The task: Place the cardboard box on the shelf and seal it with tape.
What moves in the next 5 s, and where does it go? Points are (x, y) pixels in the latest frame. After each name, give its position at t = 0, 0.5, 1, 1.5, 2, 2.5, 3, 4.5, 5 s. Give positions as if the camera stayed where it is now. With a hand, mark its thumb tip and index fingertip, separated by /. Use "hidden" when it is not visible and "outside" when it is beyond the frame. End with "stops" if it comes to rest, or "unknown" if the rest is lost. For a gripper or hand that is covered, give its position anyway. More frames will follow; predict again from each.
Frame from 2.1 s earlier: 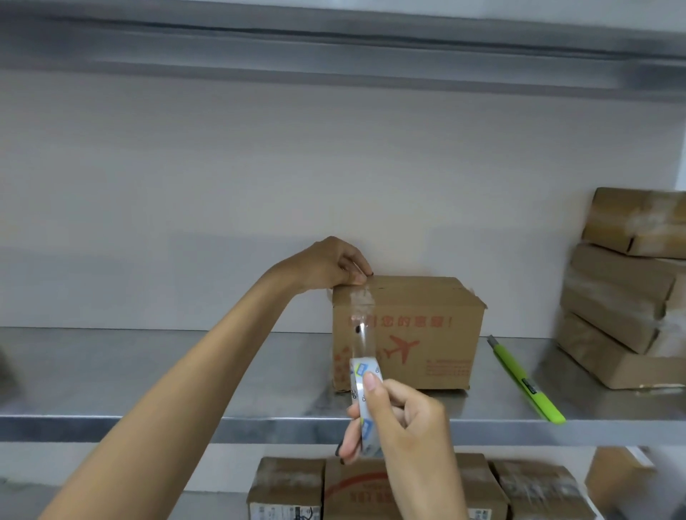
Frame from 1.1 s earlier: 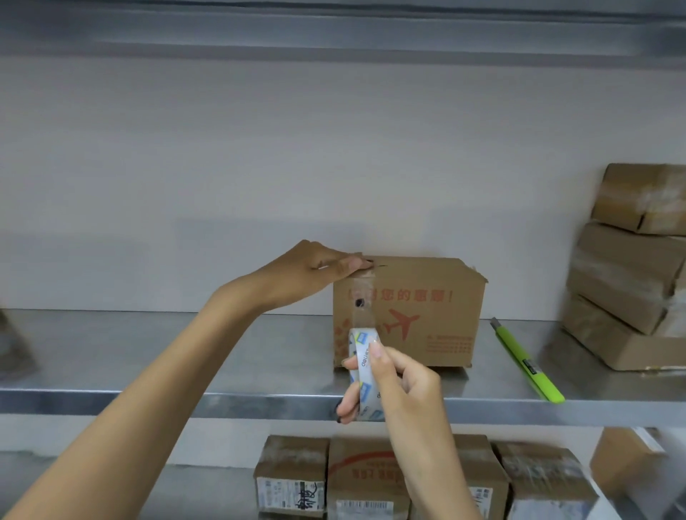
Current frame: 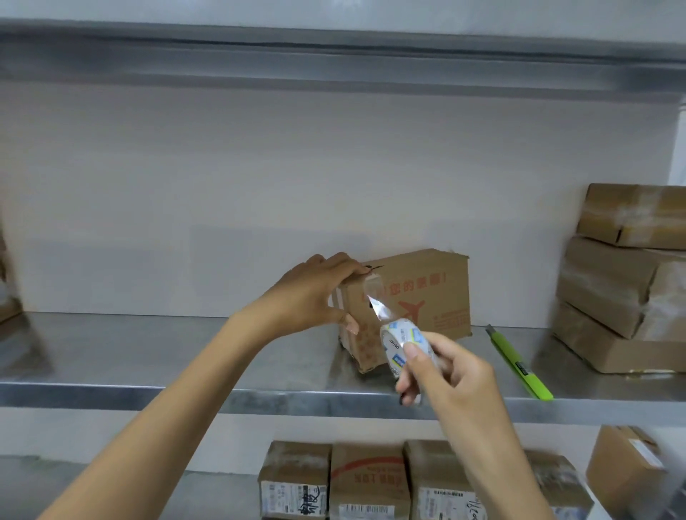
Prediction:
cardboard box with red airplane print: (413, 303) (380, 338) (371, 356) (377, 348) (382, 342) (397, 337) (397, 334) (389, 336) (391, 335)
roll of clear tape: (407, 354) (436, 306) (400, 302) (472, 333) (474, 386) (470, 383) (472, 375) (490, 308) (476, 374)
left hand: (364, 327)/(370, 270) (373, 322)/(339, 291) (355, 335)/(353, 292) (360, 333)/(359, 295) (361, 330)/(359, 293) (362, 344)/(371, 299) (358, 379)/(406, 325) (394, 342)/(387, 291) (392, 341)/(391, 281)
right hand: (405, 342)/(390, 343) (411, 260)/(418, 300) (358, 259)/(394, 290) (417, 292)/(455, 323) (426, 339)/(468, 364) (421, 339)/(461, 362) (423, 338)/(458, 351) (453, 256)/(506, 288) (441, 329)/(491, 352)

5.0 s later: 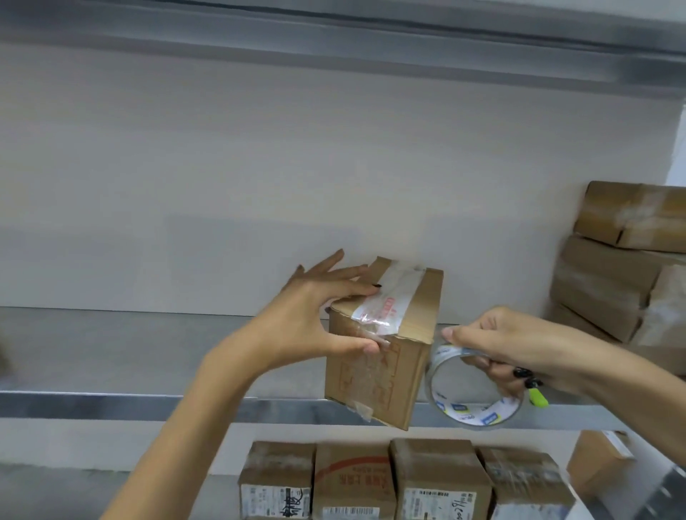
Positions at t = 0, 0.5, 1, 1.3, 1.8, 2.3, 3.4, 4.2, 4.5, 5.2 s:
cardboard box with red airplane print: (385, 341) (388, 340) (376, 358) (373, 360) (377, 346) (386, 347) (390, 349) (381, 339) (382, 339) (411, 339)
roll of clear tape: (475, 384) (471, 380) (379, 298) (375, 293) (496, 362) (476, 385) (400, 277) (493, 334) (473, 360) (495, 307)
left hand: (384, 347)/(385, 281) (391, 334)/(410, 303) (350, 364)/(323, 291) (367, 355)/(355, 302) (364, 354)/(353, 304) (391, 364)/(409, 298) (390, 346)/(363, 279) (383, 337)/(374, 296) (382, 336)/(376, 294) (399, 337)/(386, 284)
right hand: (437, 334)/(492, 361) (438, 316)/(475, 368) (390, 265)/(373, 282) (376, 240)/(376, 290) (449, 322)/(512, 352) (434, 342)/(490, 363) (394, 221)/(376, 257) (441, 300)/(490, 321) (427, 327)/(469, 345) (429, 286)/(467, 312)

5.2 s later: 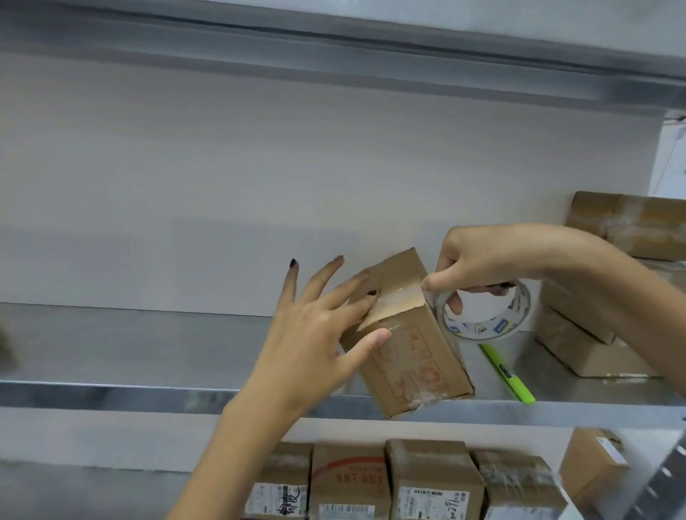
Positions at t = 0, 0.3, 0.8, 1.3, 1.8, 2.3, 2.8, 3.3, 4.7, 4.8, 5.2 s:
cardboard box with red airplane print: (405, 335) (396, 334) (380, 343) (380, 341) (380, 340) (381, 341) (379, 341) stops
roll of clear tape: (483, 306) (457, 292) (374, 277) (394, 283) (437, 297) (422, 297) stops
green utility knife: (506, 371) (506, 371) (506, 371) (506, 371) (506, 371) (506, 371) (506, 371) (496, 349) (405, 249) (400, 247) (389, 255)
left hand: (394, 332)/(382, 284) (406, 334)/(391, 271) (373, 336)/(360, 281) (369, 345)/(356, 304) (369, 345)/(359, 304) (339, 299)/(361, 303) (341, 291)/(359, 301) (343, 295)/(357, 303) (340, 302)/(340, 313) stops
right hand: (423, 286)/(457, 310) (400, 257)/(423, 292) (384, 225)/(382, 272) (402, 265)/(418, 286) (435, 299)/(440, 308) (417, 318)/(422, 309) (504, 320)/(498, 318) (497, 356)/(490, 331) (370, 254)/(387, 284) (364, 258)/(383, 286) (359, 263)/(380, 284)

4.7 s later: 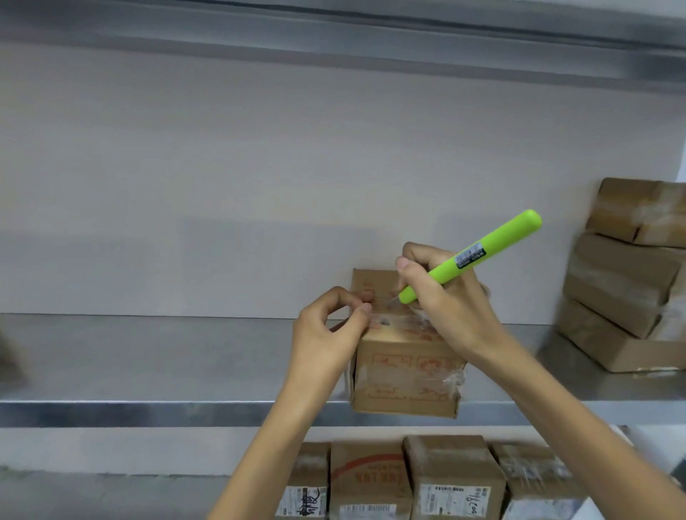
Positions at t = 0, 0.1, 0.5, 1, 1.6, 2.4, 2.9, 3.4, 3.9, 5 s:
cardboard box with red airplane print: (405, 345) (405, 345) (405, 347) (409, 343) (411, 346) (408, 346) (418, 343) (420, 346) (425, 350) (425, 350)
roll of clear tape: (471, 301) (471, 301) (471, 301) (471, 301) (471, 301) (449, 304) (540, 317) (528, 334) (557, 351) (530, 272)
green utility knife: (467, 258) (458, 255) (439, 262) (584, 262) (558, 399) stops
left hand: (365, 305)/(365, 317) (364, 305)/(365, 316) (365, 305)/(365, 319) (367, 305)/(375, 304) (377, 301)/(388, 306) (381, 304)/(378, 313) (396, 315)/(395, 312) (412, 308)/(404, 301) (503, 325)/(494, 307) (431, 289)/(437, 280)
right hand: (399, 255)/(417, 287) (393, 259)/(413, 288) (386, 264)/(412, 288) (487, 222)/(488, 229) (521, 326)/(491, 308) (404, 299)/(407, 305) (488, 307)/(487, 316) (472, 316)/(474, 327) (495, 317)/(489, 320) (468, 286)/(457, 287)

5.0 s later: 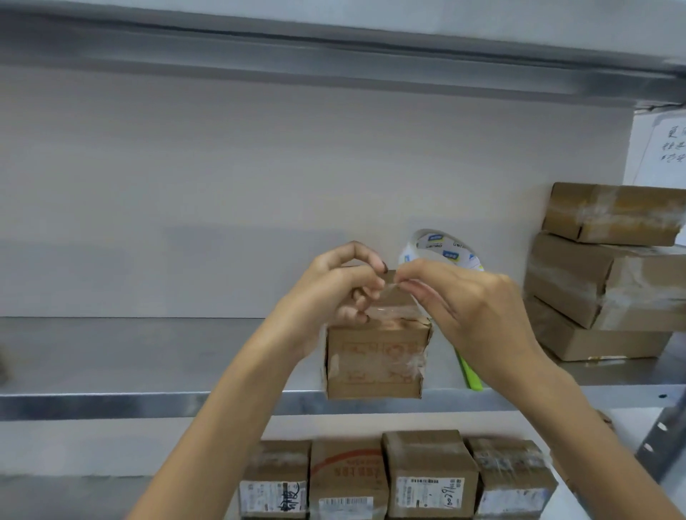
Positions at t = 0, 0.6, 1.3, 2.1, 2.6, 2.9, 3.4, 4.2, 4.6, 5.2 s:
cardboard box with red airplane print: (376, 338) (376, 338) (376, 338) (372, 330) (385, 323) (374, 331) (372, 321) (370, 316) (374, 311) (364, 328)
roll of clear tape: (441, 261) (344, 255) (265, 336) stops
left hand: (379, 282)/(382, 273) (331, 253)/(339, 230) (266, 349)/(280, 329) (329, 303)/(352, 293) (340, 319)/(332, 287) (335, 293)/(339, 267) (348, 293)/(369, 285) (328, 286)/(362, 284) (323, 300)/(353, 292) (335, 310)/(358, 300)
right hand: (404, 277)/(399, 279) (339, 240)/(339, 233) (362, 312)/(344, 299) (383, 348)/(396, 313) (424, 320)/(425, 271) (347, 345)/(336, 306) (351, 310)/(368, 310) (389, 312)/(395, 295) (399, 322)/(403, 274) (353, 345)/(356, 313)

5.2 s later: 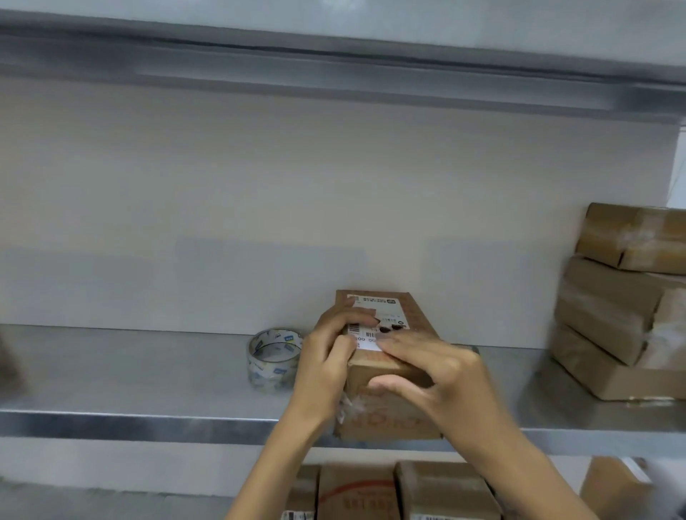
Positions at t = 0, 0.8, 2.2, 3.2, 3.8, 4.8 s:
cardboard box with red airplane print: (386, 362) (383, 356) (422, 373) outside (284, 482) (284, 481)
left hand: (353, 337)/(377, 326) (341, 332)/(342, 286) (370, 296)/(352, 288) outside (230, 478)/(237, 441) (244, 458)/(244, 448)
right hand: (372, 379)/(376, 341) (357, 388)/(351, 328) (530, 356)/(534, 332) outside (329, 474)/(337, 446) (333, 457)/(343, 450)

